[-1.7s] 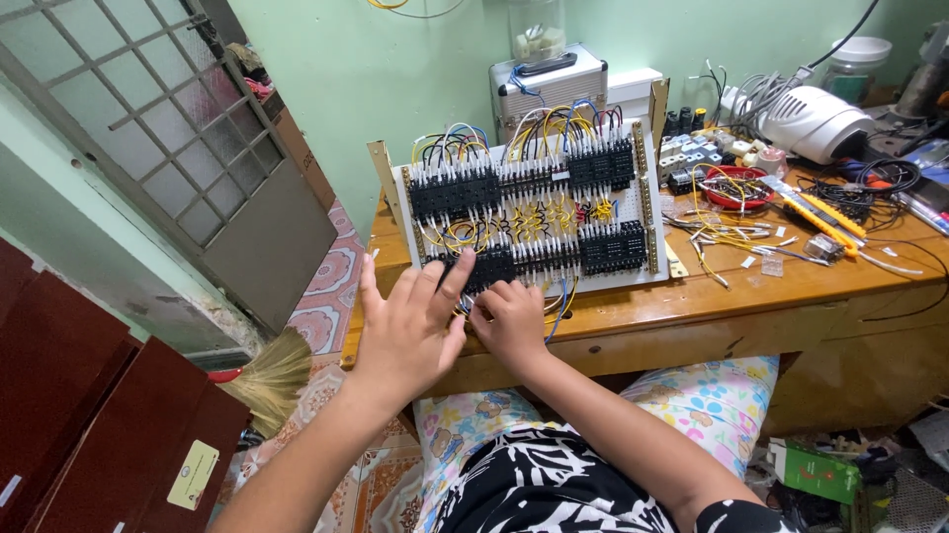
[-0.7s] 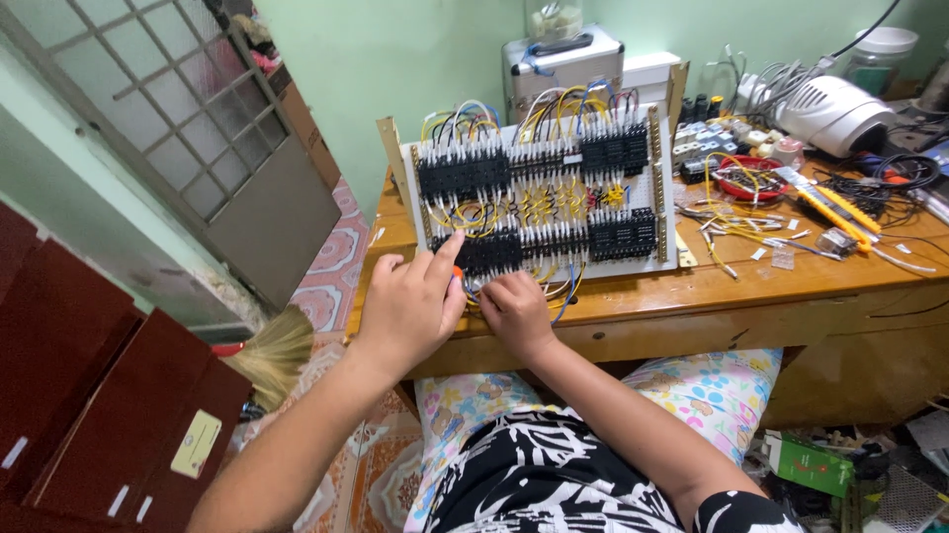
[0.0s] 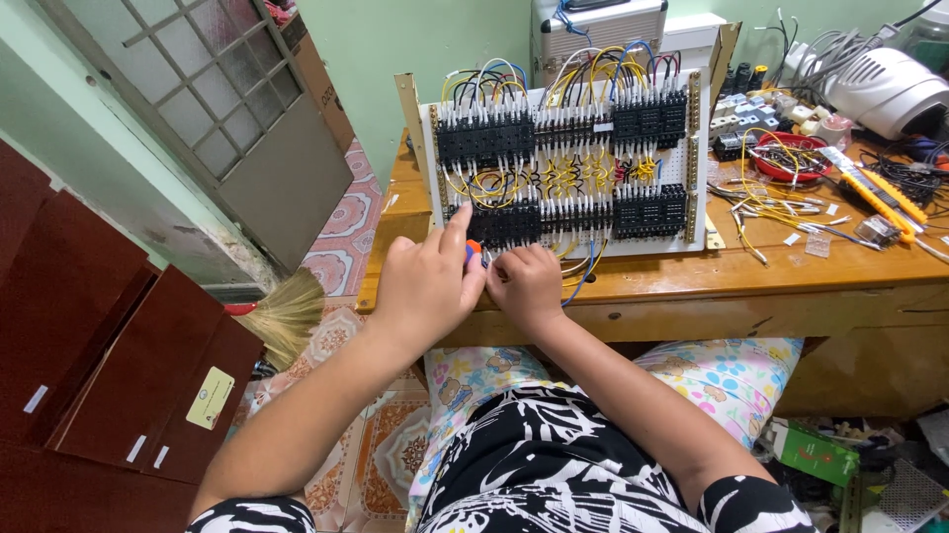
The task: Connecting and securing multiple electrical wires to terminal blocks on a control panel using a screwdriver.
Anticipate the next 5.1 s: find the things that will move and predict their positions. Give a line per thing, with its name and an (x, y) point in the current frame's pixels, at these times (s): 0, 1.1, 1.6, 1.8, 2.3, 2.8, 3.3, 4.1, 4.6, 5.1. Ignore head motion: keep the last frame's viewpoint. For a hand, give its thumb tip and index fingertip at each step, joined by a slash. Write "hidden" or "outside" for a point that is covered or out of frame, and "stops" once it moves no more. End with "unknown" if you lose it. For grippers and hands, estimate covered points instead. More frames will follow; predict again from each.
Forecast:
left hand: (475, 261)/(469, 205) (486, 254)/(486, 211) (484, 250)/(470, 214) (484, 252)/(474, 208) (484, 253)/(466, 232) (483, 262)/(485, 211) (486, 264)/(486, 225) (476, 252)/(462, 218) (473, 250)/(461, 212) (483, 257)/(470, 210)

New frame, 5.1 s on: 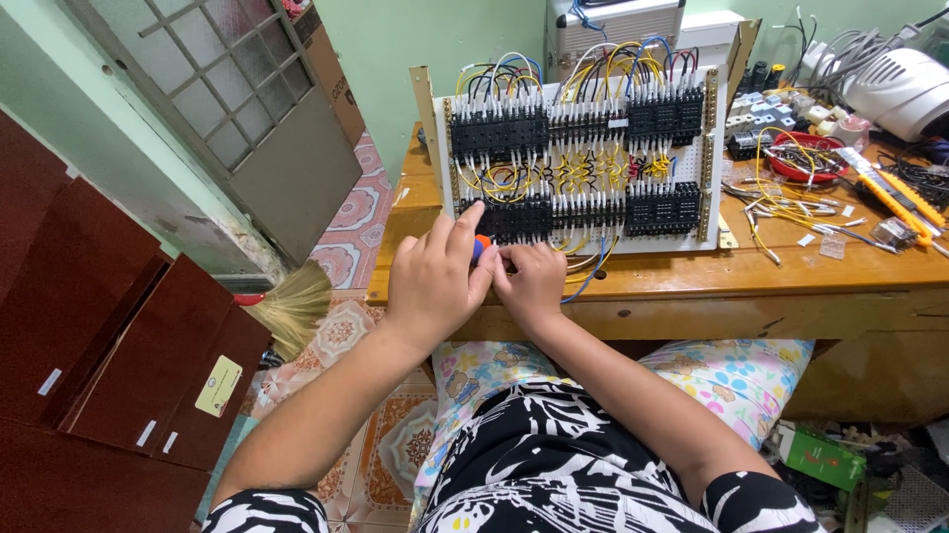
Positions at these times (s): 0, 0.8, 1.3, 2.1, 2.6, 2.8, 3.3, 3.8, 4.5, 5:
orange and blue screwdriver: (480, 246) (483, 242) (481, 249) (488, 242) (483, 253) (481, 250) (477, 242) (450, 244) (410, 206) (427, 225)
left hand: (493, 251)/(481, 203) (482, 257)/(478, 235) (479, 256)/(470, 247) (484, 269)/(505, 241) (492, 261)/(481, 216) (492, 268)/(493, 230) (484, 250)/(482, 204) (468, 245)/(462, 223) (416, 223)/(431, 217) (432, 239)/(445, 239)

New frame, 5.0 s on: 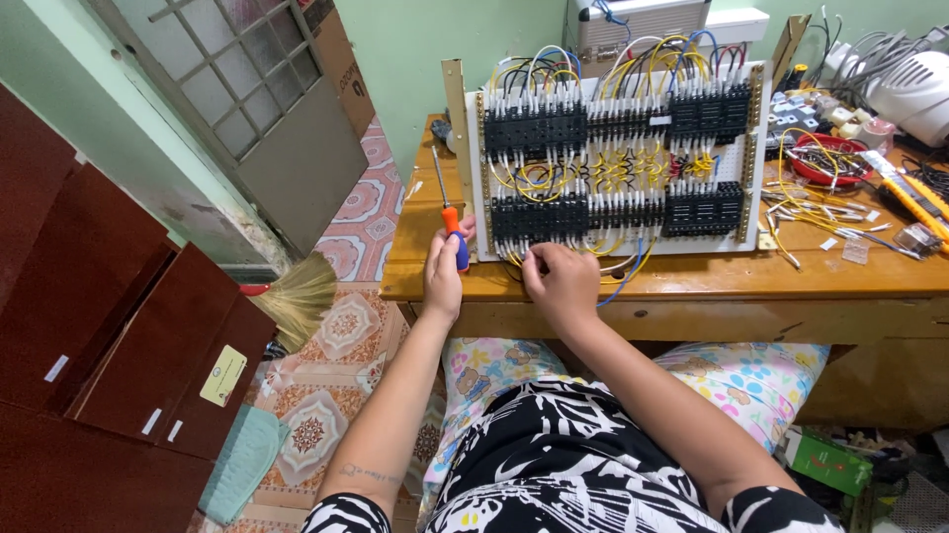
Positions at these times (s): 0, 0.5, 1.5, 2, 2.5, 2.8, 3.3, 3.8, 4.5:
orange and blue screwdriver: (451, 219) (459, 219) (471, 223) (451, 250) (484, 251) (494, 248) (505, 249) (522, 256) (520, 252)
left hand: (457, 234)/(469, 234) (462, 239)/(475, 238) (474, 243)/(481, 236) (438, 271)/(406, 255) (473, 258)/(450, 237) (486, 257)/(472, 234) (503, 261)/(499, 240) (538, 277)/(528, 232) (522, 266)/(523, 230)

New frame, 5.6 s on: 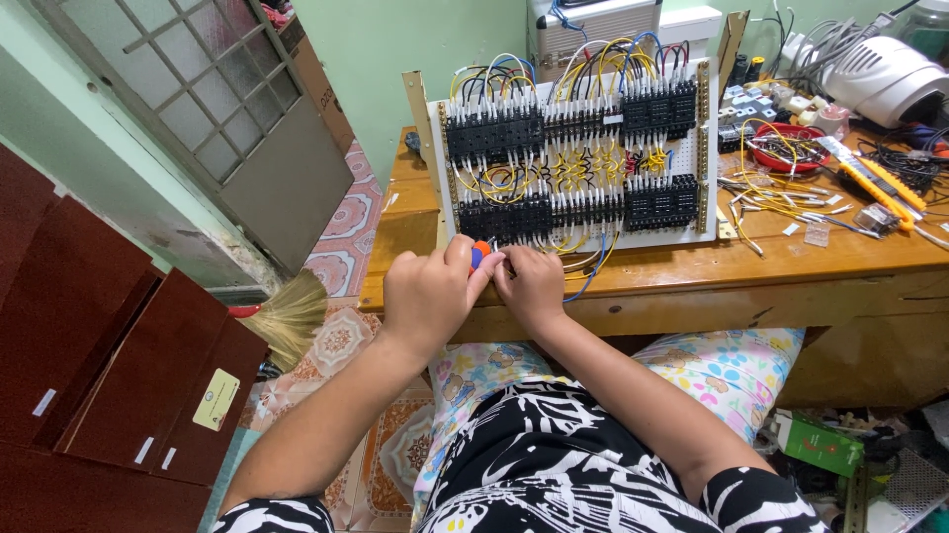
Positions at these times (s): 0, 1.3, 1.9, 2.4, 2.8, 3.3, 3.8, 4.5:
short yellow wire: hidden hidden (521, 273) (552, 324) (538, 330) (505, 297) (495, 297) hidden
left hand: (496, 262)/(465, 247) (485, 252)/(483, 219) (485, 260)/(486, 223) (492, 254)/(489, 223) (487, 258)/(488, 217) (493, 250)/(482, 223) (495, 253)/(484, 227) (488, 257)/(486, 216)
right hand: (501, 260)/(498, 257) (502, 260)/(505, 260) (526, 264)/(521, 261) (542, 288)/(528, 285) (518, 286)/(513, 287) (506, 255)/(496, 262) (501, 253)/(498, 255) (500, 249)/(498, 251)

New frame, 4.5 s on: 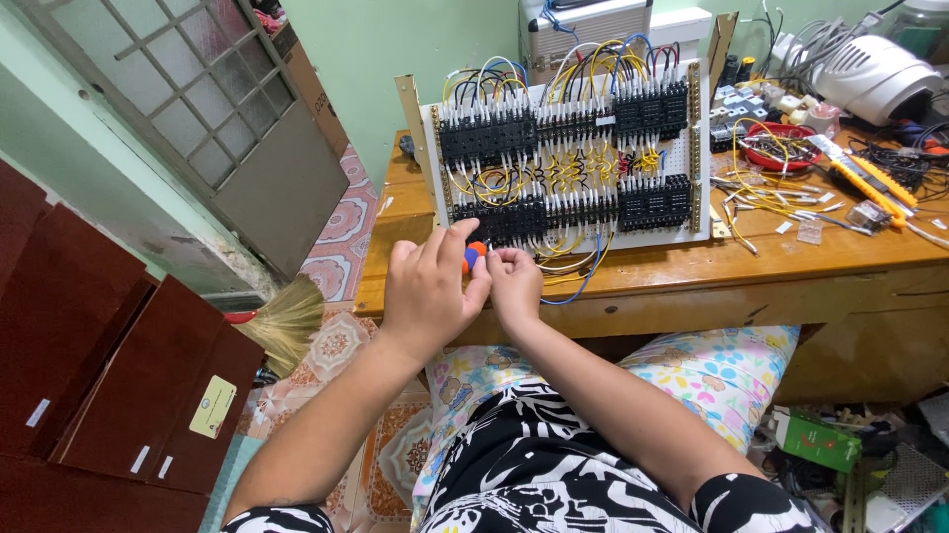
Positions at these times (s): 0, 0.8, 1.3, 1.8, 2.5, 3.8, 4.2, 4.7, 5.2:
orange and blue screwdriver: (474, 253) (484, 251) (484, 252) (478, 252) (468, 250) (496, 237) (491, 251) stops
left hand: (482, 263)/(479, 222) (492, 256)/(488, 219) (481, 268)/(492, 226) (486, 259)/(477, 231) (475, 263)/(470, 228) (500, 286)/(497, 230) (495, 258)/(481, 207) (496, 268)/(493, 199) (497, 269)/(486, 188)

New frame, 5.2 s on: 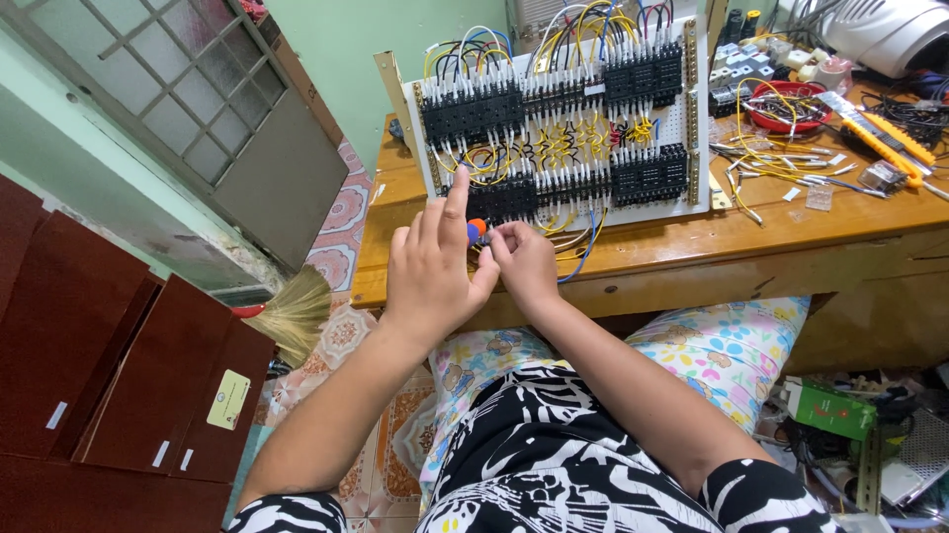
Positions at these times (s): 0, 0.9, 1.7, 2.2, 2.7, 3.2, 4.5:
orange and blue screwdriver: (476, 230) (476, 234) (476, 230) (470, 241) (469, 242) (468, 240) (517, 271)
left hand: (483, 254)/(464, 171) (479, 241)/(476, 195) (478, 247)/(486, 200) (480, 262)/(466, 229) (483, 260)/(453, 220) (482, 258)/(457, 224) (529, 307)/(518, 292)
right hand: (492, 237)/(494, 234) (494, 239)/(497, 236) (493, 234)/(496, 230) (494, 235)/(496, 230) (495, 237)/(496, 232) (517, 274)/(506, 256) (545, 224)/(543, 226)

